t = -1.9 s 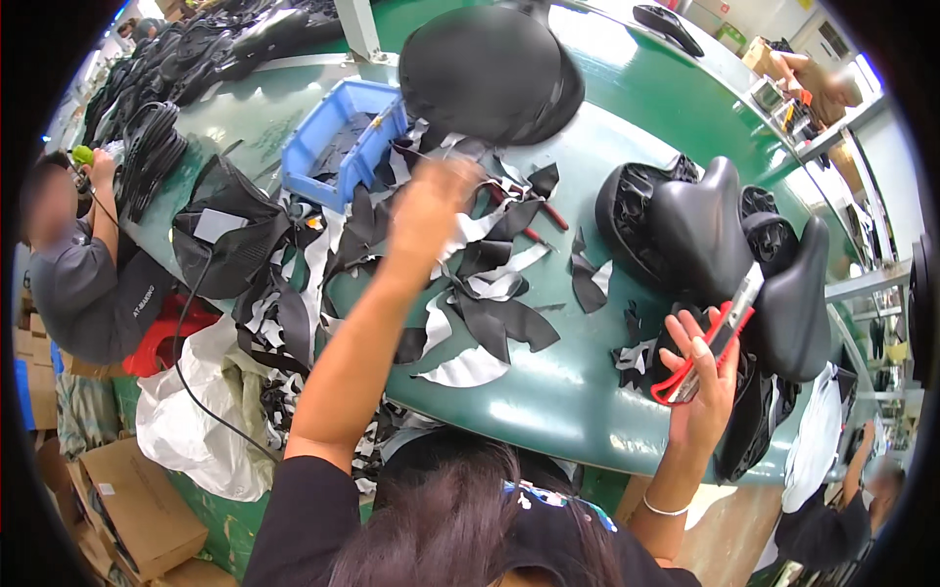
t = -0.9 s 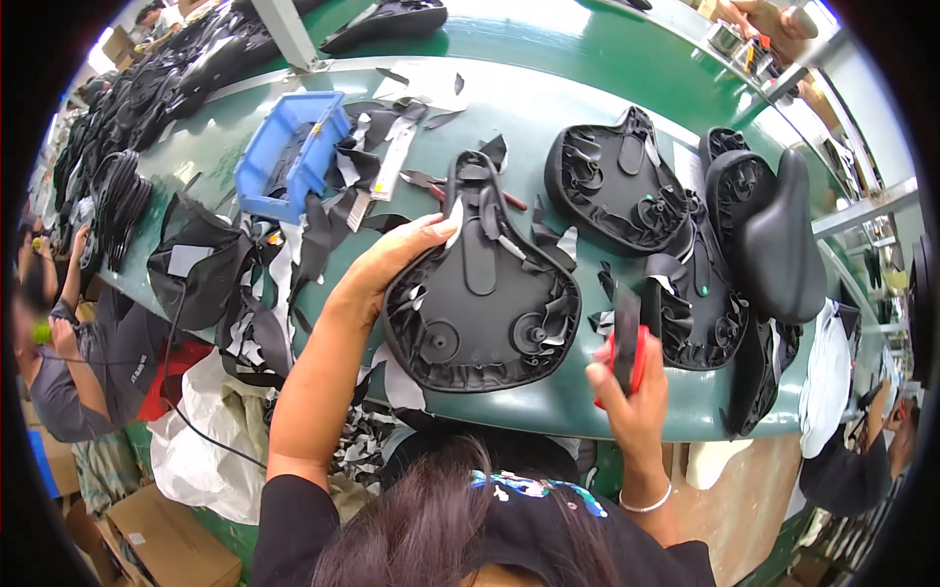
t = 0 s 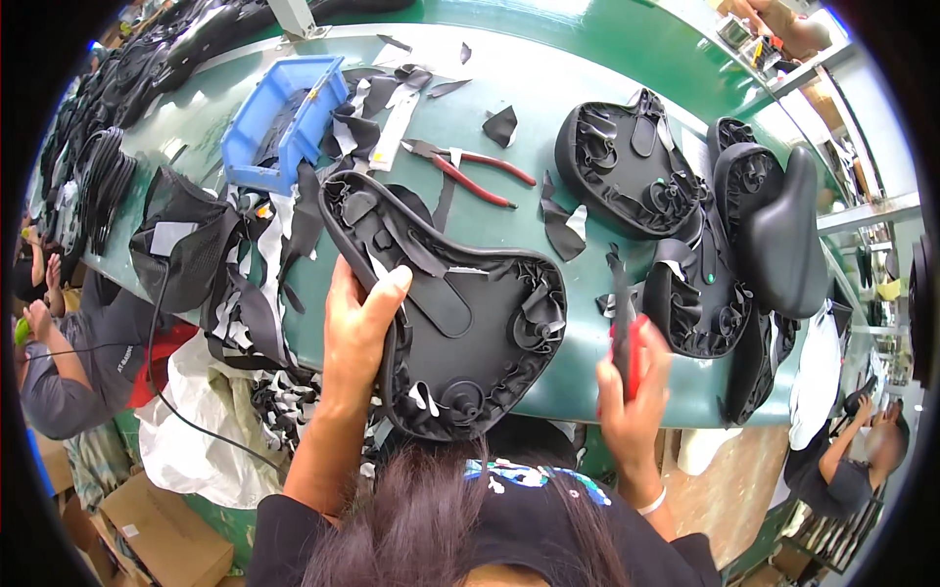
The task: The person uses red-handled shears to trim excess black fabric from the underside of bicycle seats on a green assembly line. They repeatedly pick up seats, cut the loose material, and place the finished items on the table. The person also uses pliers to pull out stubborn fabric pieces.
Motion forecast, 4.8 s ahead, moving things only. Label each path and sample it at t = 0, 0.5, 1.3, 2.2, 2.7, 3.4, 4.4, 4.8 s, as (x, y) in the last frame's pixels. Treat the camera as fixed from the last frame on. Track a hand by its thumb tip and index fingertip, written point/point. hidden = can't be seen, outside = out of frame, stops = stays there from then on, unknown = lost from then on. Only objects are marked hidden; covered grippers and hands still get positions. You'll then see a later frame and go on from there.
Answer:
red utility knife: (627, 335) (562, 257) (557, 314) (561, 268) (620, 348) (605, 364) (671, 283) (638, 229)
black bicycle seat: (448, 316) (432, 308) (449, 289) (494, 359) (498, 364) (510, 362) (471, 273) outside
left hand: (405, 266)/(392, 250) (496, 289)/(492, 237) (365, 133)/(386, 148) (331, 215)/(394, 247) (505, 300)/(493, 274) (484, 324)/(461, 272) (416, 188)/(424, 206) (498, 242)/(499, 258)
right hand: (581, 367)/(620, 315) (549, 295)/(563, 231) (561, 343)/(567, 288) (601, 285)/(566, 252) (635, 382)/(625, 333) (586, 384)/(619, 331) (627, 295)/(643, 268) (621, 226)/(621, 218)

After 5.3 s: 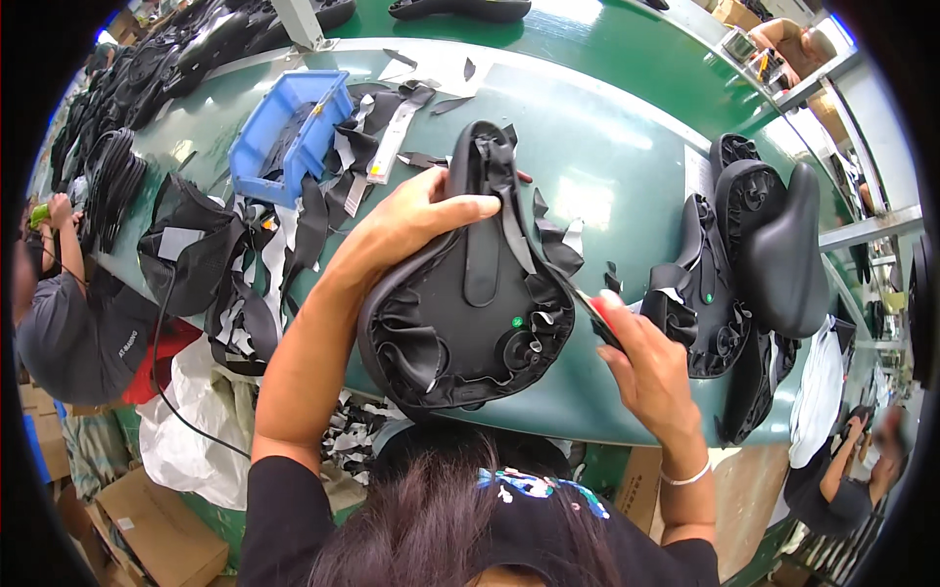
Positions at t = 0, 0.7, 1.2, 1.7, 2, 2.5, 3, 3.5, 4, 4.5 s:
red utility knife: (602, 314) (616, 347) (567, 254) (584, 320) (593, 300) (638, 347) (593, 265) (593, 345) (592, 313) (634, 323)
black bicycle seat: (470, 293) (452, 339) (457, 327) (478, 317) (478, 313) (483, 328) (480, 303) (480, 295) (486, 374) (518, 326)
left hand: (493, 204)/(484, 203) (405, 265)/(397, 246) (536, 299)/(530, 258) (491, 193)/(493, 227) (488, 210)/(465, 209) (473, 254)/(449, 261) (539, 282)/(535, 250) (509, 207)/(493, 209) (334, 207)/(356, 238) (495, 368)/(483, 330)
right hand: (603, 349)/(603, 297) (569, 387)/(601, 331) (556, 294)/(588, 233) (587, 355)/(588, 303) (607, 346)/(596, 294) (602, 372)/(630, 315) (579, 300)/(599, 247) (604, 371)/(602, 320) (624, 344)/(594, 298) (632, 353)/(633, 294)

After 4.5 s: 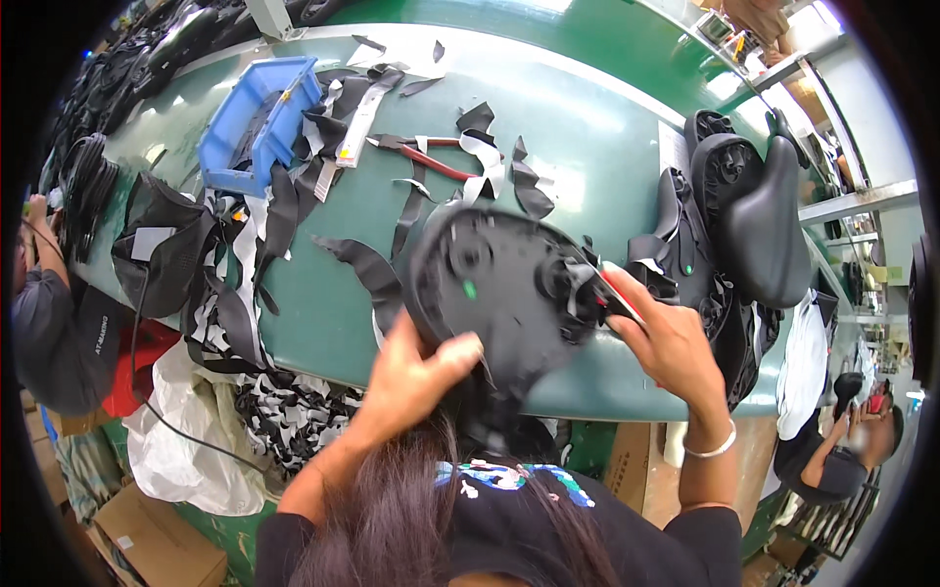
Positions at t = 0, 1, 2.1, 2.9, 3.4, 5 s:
red utility knife: (614, 298) (604, 240) (713, 316) (627, 341) (573, 346) (594, 298)
black bicycle seat: (496, 305) (479, 281) (469, 64) hidden hidden hidden
black bicycle seat: (676, 264) (676, 264) (676, 264) (498, 267) (485, 266) (465, 300)
left hand: (476, 347)/(461, 310) (534, 362)/(527, 337) (398, 92)/(416, 115) (477, 176)/(480, 188) (467, 183)/(462, 185) (482, 224)/(449, 217)
right hand: (613, 328)/(611, 269) (585, 255)/(600, 229) (685, 318)/(699, 310) (599, 368)/(613, 327) (570, 381)/(584, 331) (603, 336)/(582, 290)

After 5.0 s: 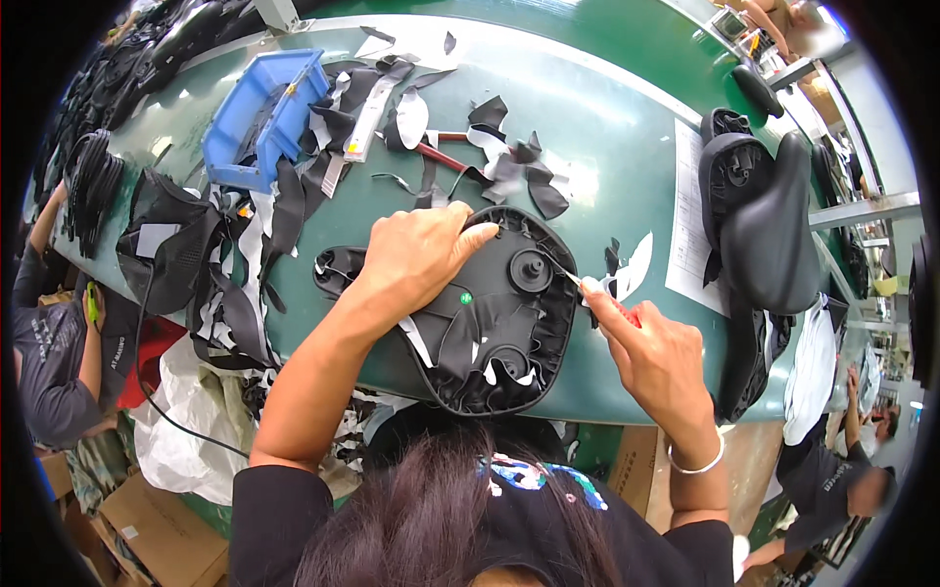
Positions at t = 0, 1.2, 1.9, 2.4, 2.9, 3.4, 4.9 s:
red utility knife: (605, 301) (593, 304) (596, 318) (596, 387) (637, 355) (661, 272) (426, 304)
red-handled pliers: (441, 148) (441, 148) (441, 148) (441, 148) (441, 148) (441, 148) (507, 288)
black bicycle seat: (473, 308) (477, 301) (479, 339) (485, 346) (499, 324) outside outside
left hand: (491, 223)/(457, 216) (548, 257)/(534, 250) (300, 143)/(334, 180) (430, 125)/(447, 146) (467, 233)/(455, 235) (535, 367)/(529, 353) (431, 311)/(443, 307)
right hand: (614, 339)/(594, 292) (603, 329)/(607, 279) (626, 352)/(601, 304) (597, 413)/(607, 364) (651, 353)/(654, 330) (657, 272)/(660, 250) (513, 330)/(528, 307)

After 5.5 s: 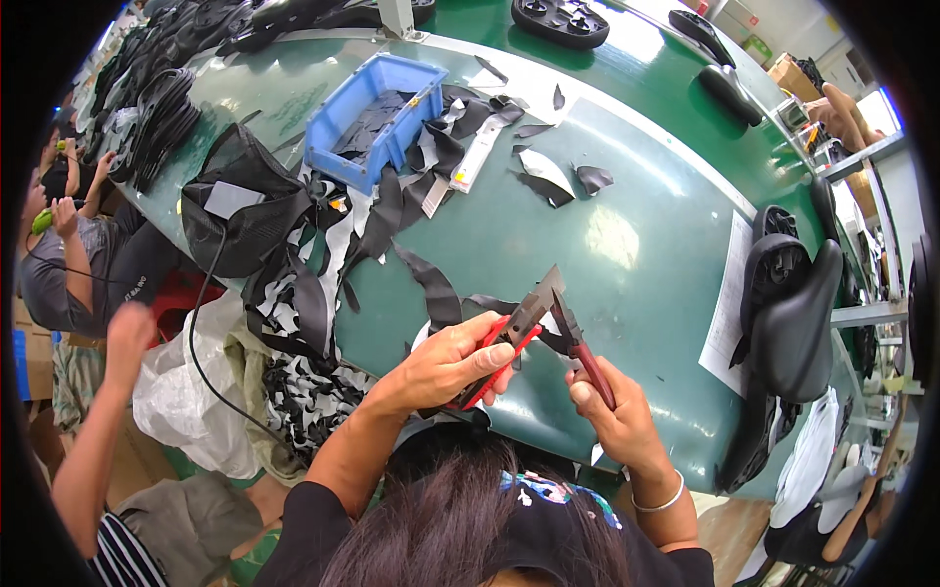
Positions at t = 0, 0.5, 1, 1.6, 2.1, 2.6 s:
red utility knife: (508, 338) (500, 302) (581, 180) (694, 111) (700, 118) (662, 293)
red-handled pliers: (579, 346) (446, 107) (502, 138) (564, 179) stops
black bicycle seat: (730, 95) (730, 95) (730, 95) (730, 95) (661, 60) (717, 200)
left hand: (511, 342)/(519, 342) (505, 314)/(506, 298) (574, 162)/(585, 163) (658, 267)/(645, 270) (654, 269)/(641, 271) (592, 490)/(620, 469)
right hand: (568, 387)/(574, 387) (461, 138)/(476, 127) (593, 183)/(592, 171) (727, 100)/(728, 97) (701, 99)/(705, 102) (679, 298)/(672, 272)

